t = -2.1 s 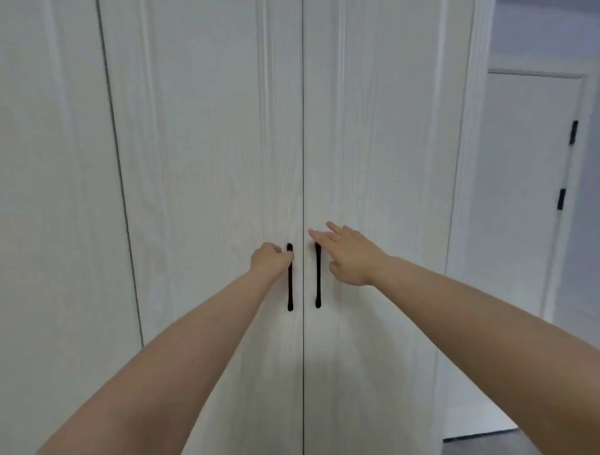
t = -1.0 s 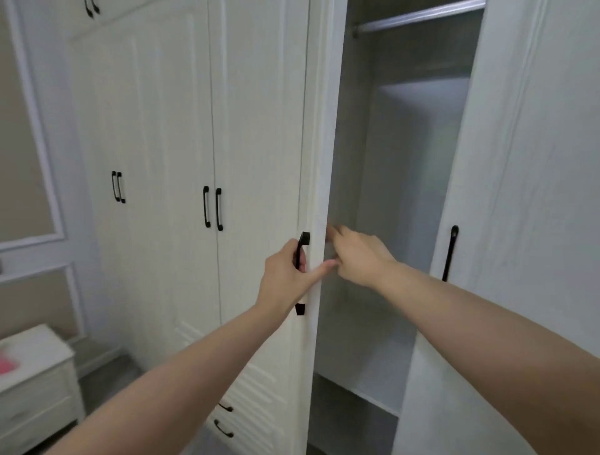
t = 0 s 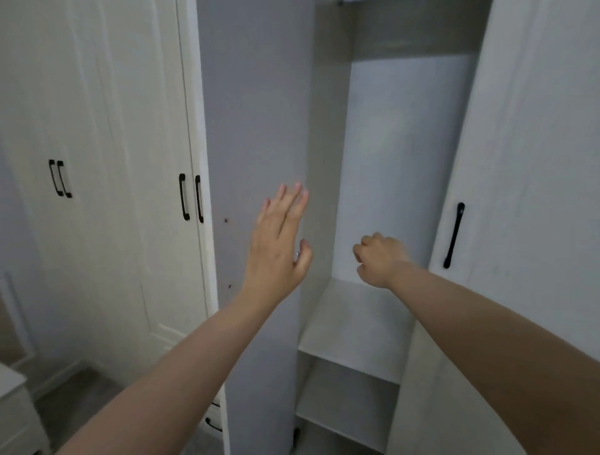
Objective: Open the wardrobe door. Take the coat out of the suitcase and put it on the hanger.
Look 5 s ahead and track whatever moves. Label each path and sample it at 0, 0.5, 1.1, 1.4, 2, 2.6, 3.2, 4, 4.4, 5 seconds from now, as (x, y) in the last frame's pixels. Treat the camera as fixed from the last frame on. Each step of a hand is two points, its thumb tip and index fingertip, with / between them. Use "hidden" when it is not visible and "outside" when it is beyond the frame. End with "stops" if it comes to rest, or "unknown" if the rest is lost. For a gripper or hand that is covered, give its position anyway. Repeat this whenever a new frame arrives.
white wardrobe door (left-hinged): (260, 225) (287, 195) (287, 195) (287, 195) (287, 195) hidden hidden hidden hidden hidden
white wardrobe door (right-hinged): (525, 235) (525, 235) (566, 209) (550, 213) (584, 285) outside outside outside stops
left hand: (301, 240)/(301, 194) (391, 265)/(383, 241) (425, 271)/(423, 252) (423, 269)/(423, 249) (518, 361)/(529, 347) outside outside outside outside unknown
right hand: (361, 261)/(360, 253) (454, 232)/(471, 222) (444, 238)/(455, 230) (451, 251)/(463, 243) (563, 309)/outside outside outside outside unknown

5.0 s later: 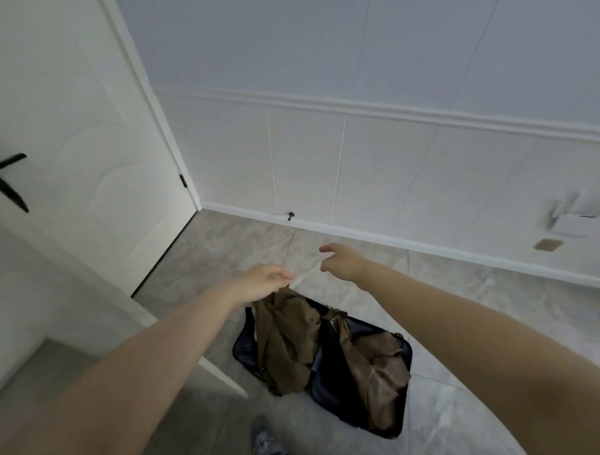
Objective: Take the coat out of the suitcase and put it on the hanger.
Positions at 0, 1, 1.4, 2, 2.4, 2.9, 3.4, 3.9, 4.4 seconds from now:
brown coat: (286, 340) (286, 340) (286, 340) (283, 328) (285, 329) (307, 320) (326, 306) (356, 286) (386, 321)
left hand: (289, 279)/(293, 277) (265, 301)/(264, 298) (262, 323)/(258, 316) (274, 316)/(259, 317) (269, 310)/(264, 312) (317, 330)/(318, 331) (307, 313)/(309, 314) (324, 285)/(325, 283) (372, 279)/(378, 281)
right hand: (323, 266)/(320, 250) (297, 284)/(290, 281) (283, 311)/(277, 304) (292, 337)/(282, 329) (294, 338)/(286, 327) (306, 311)/(325, 303) (338, 289)/(337, 284) (370, 250)/(371, 240) (408, 258)/(409, 260)

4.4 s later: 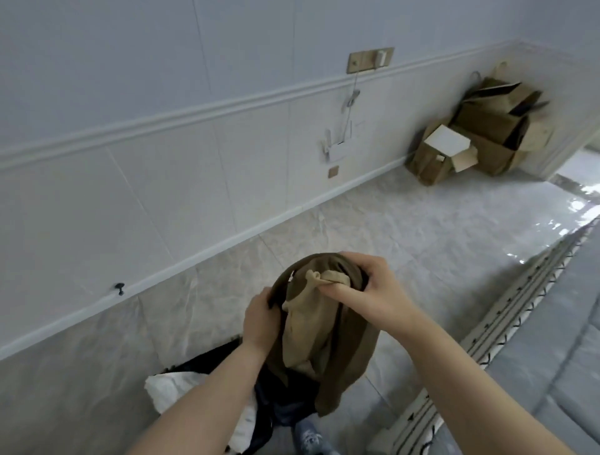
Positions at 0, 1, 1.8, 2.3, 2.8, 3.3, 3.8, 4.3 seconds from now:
brown coat: (319, 328) outside outside outside outside outside outside outside
left hand: (278, 301)/(284, 298) outside outside outside outside outside outside outside
right hand: (320, 280)/(321, 279) outside unknown

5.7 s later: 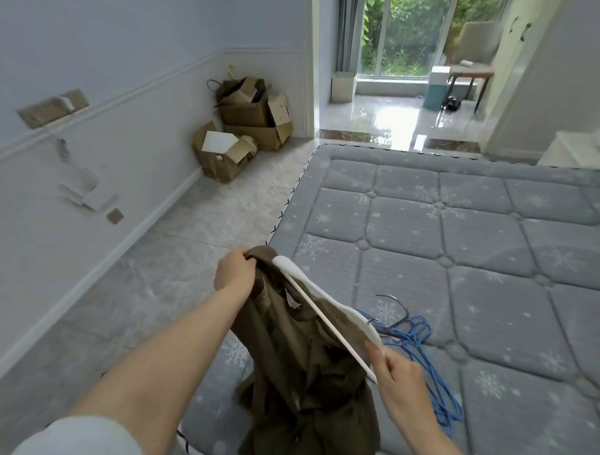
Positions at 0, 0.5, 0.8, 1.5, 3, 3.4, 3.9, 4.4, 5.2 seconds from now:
brown coat: (305, 366) (301, 367) (292, 367) (283, 338) (276, 346) (271, 321) (212, 292) (177, 300) (142, 363)
white hanger: (342, 324) (342, 334) (317, 314) (312, 265) (288, 237) (260, 195) (205, 189) (163, 160) (90, 199)
left hand: (247, 257)/(254, 254) (263, 258)/(270, 256) (292, 260)/(302, 250) (269, 244)/(259, 242) (229, 235)/(225, 234) (199, 213)/(201, 205) (128, 204)/(128, 197) (54, 189)/(37, 168) outside
right hand: (367, 345)/(384, 380) (352, 345)/(364, 375) (320, 316)/(331, 352) (376, 294)/(376, 284) (362, 233)/(359, 216) (289, 269)/(282, 240) (283, 196)/(307, 200) (252, 161)/(276, 179) (125, 135)/(134, 146)

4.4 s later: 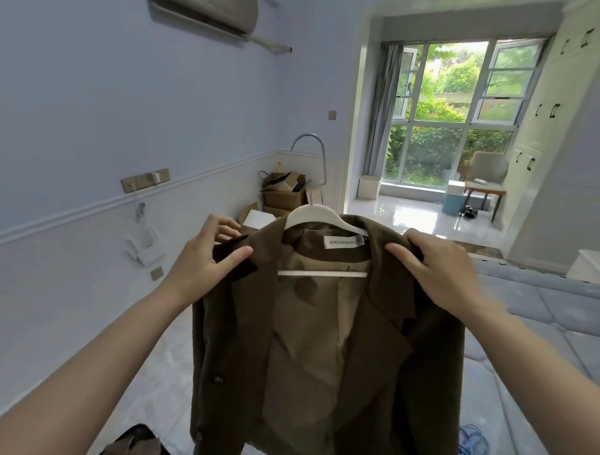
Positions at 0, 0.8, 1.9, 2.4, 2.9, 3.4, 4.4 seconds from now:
brown coat: (323, 342) (313, 377) hidden hidden hidden hidden hidden
white hanger: (317, 236) (316, 266) hidden hidden hidden hidden hidden
left hand: (249, 247)/(240, 231) (250, 275)/(223, 283) unknown
right hand: (391, 245)/(407, 259) (349, 223)/(334, 228) unknown

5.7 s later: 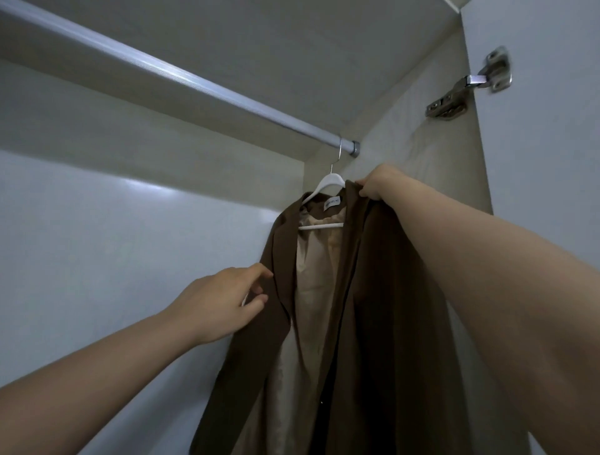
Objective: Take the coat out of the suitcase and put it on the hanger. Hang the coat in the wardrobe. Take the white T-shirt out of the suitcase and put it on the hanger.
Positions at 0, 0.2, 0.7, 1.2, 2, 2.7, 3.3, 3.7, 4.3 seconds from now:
brown coat: (342, 328) (354, 337) (352, 388) (352, 388) (352, 388) hidden hidden hidden hidden
left hand: (269, 291)/(274, 269) (284, 294)/(290, 269) (295, 363)/(298, 342) outside unknown
right hand: (361, 188)/(364, 183) (367, 189)/(371, 184) (350, 347)/(344, 319) outside unknown

